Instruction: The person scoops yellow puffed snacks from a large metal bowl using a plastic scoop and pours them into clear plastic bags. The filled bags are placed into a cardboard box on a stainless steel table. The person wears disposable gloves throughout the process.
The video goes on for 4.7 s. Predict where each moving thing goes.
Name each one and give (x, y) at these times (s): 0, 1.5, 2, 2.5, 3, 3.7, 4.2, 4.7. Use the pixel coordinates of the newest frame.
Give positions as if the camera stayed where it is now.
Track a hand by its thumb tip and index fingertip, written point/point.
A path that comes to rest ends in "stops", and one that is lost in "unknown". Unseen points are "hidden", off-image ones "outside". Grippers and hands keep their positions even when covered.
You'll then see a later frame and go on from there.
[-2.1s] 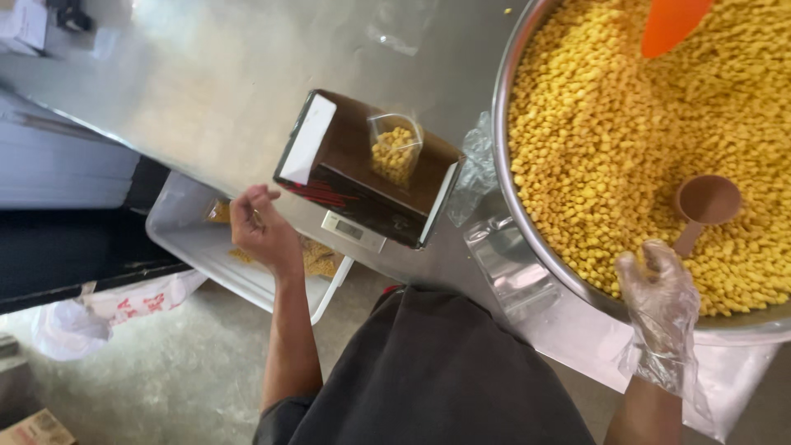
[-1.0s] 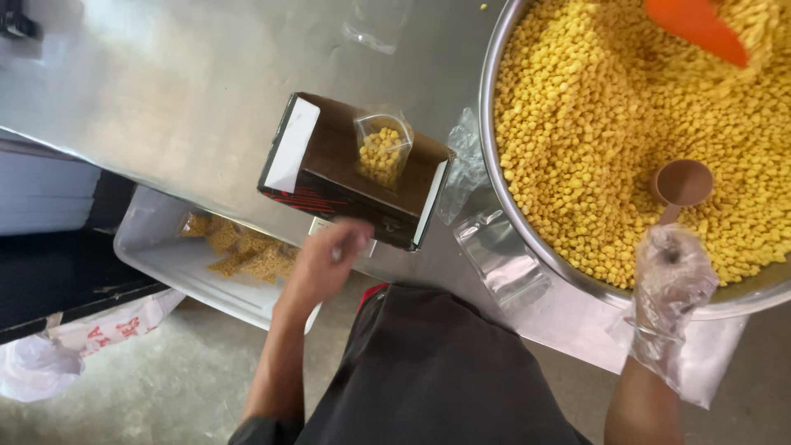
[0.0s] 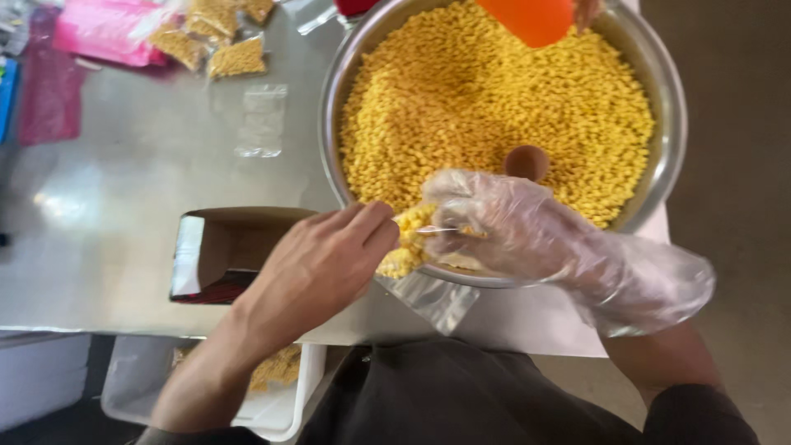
clear plastic snack bag: (407, 241) (514, 259) (513, 281) (514, 276) (502, 287) (235, 419) hidden hidden
left hand: (376, 246)/(380, 234) (495, 245)/(491, 236) (519, 276)/(504, 269) (500, 253)/(486, 250) (507, 275)/(505, 267) (297, 408)/(263, 420) (454, 301)/(455, 296) (465, 334)/(446, 337)
right hand: (436, 243)/(423, 216) (554, 246)/(550, 231) (544, 271)/(544, 252) (563, 245)/(559, 232) (524, 272)/(525, 255) (561, 235)/(560, 234) (535, 244)/(534, 241) (485, 324)/(487, 322)

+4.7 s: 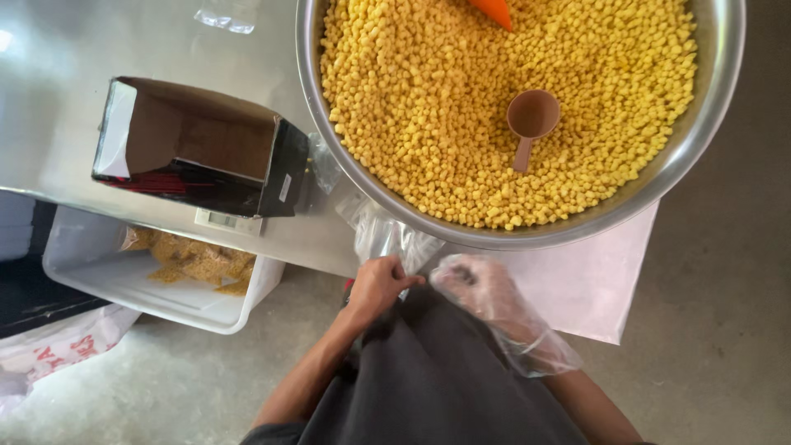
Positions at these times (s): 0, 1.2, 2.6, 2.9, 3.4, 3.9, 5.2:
clear plastic snack bag: (389, 245) (419, 270) (389, 249) (341, 277) (373, 262) (416, 277) (411, 139)
small brown plastic scoop: (533, 117) (533, 117) (533, 117) (533, 117) (533, 117) (533, 117) (498, 118)
left hand: (418, 281)/(399, 279) (419, 287)/(410, 289) (406, 298)/(403, 296) (395, 322)/(419, 281) (412, 314)/(443, 276) (409, 302)/(406, 241) (420, 182)/(395, 96)
right hand: (438, 279)/(442, 275) (449, 286)/(457, 279) (356, 225)/(345, 211) (382, 291)/(368, 277) (426, 316)/(412, 301) (465, 278)/(447, 270) (521, 144)/(518, 156)

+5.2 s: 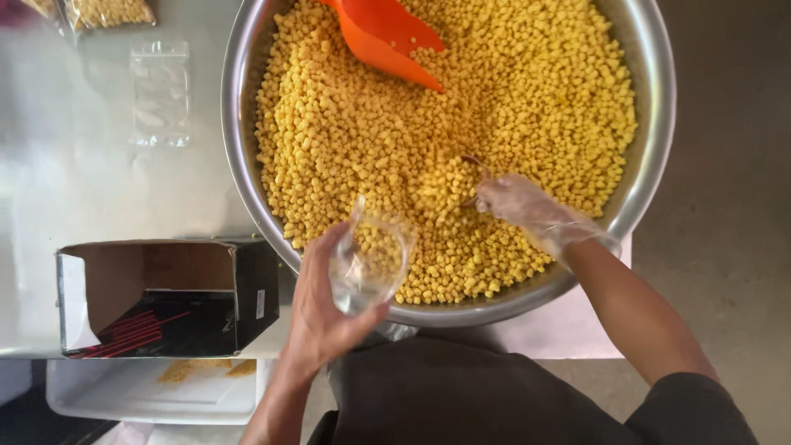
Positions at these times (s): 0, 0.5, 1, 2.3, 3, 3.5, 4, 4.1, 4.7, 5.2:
clear plastic snack bag: (367, 262) (439, 204) (452, 186) (467, 184) (430, 187) (436, 197) (457, 182) (458, 180) (415, 199) (471, 268)
small brown plastic scoop: (452, 184) (580, 114) (511, 111) (534, 120) (567, 116) (542, 133) (516, 121) (535, 101) (509, 153) (506, 154)
left hand: (387, 302)/(340, 224) (457, 224)/(427, 158) (472, 205)/(429, 148) (478, 208)/(451, 133) (457, 203)/(414, 134) (452, 217)/(419, 139) (472, 201)/(435, 126) (469, 205)/(430, 128) (445, 217)/(382, 154) (486, 280)/(481, 221)
right hand: (483, 203)/(483, 212) (605, 168)/(589, 191) (568, 169)/(569, 160) (569, 197)/(565, 210) (543, 147)/(549, 161) (581, 171)/(564, 204) (546, 201)/(552, 199) (551, 183)/(560, 197) (498, 219)/(517, 153) (517, 254)/(517, 254)

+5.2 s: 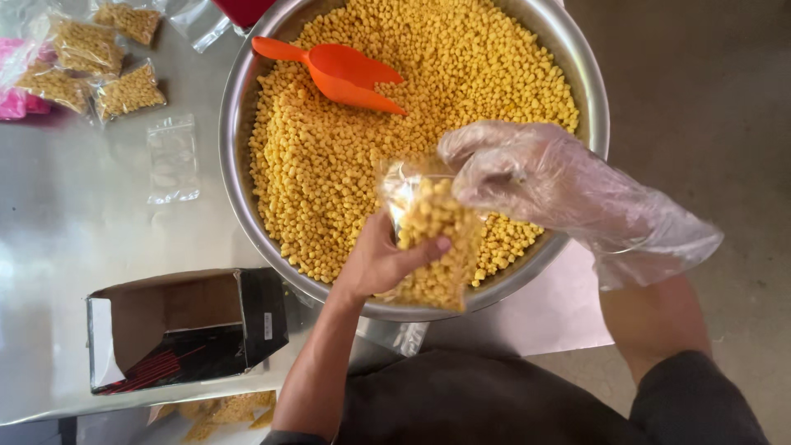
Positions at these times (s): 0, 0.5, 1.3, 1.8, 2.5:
clear plastic snack bag: (431, 237) (422, 271) (417, 250) (316, 289) (181, 322)
left hand: (448, 247)/(440, 202) (416, 239)/(425, 244) (404, 231)/(408, 216) (250, 289)/(262, 272) (146, 319)/(151, 307)
right hand: (460, 212)/(460, 212) (470, 214)/(471, 167) (438, 226)/(433, 212) (499, 192)/(493, 196) (421, 255)/(417, 250)

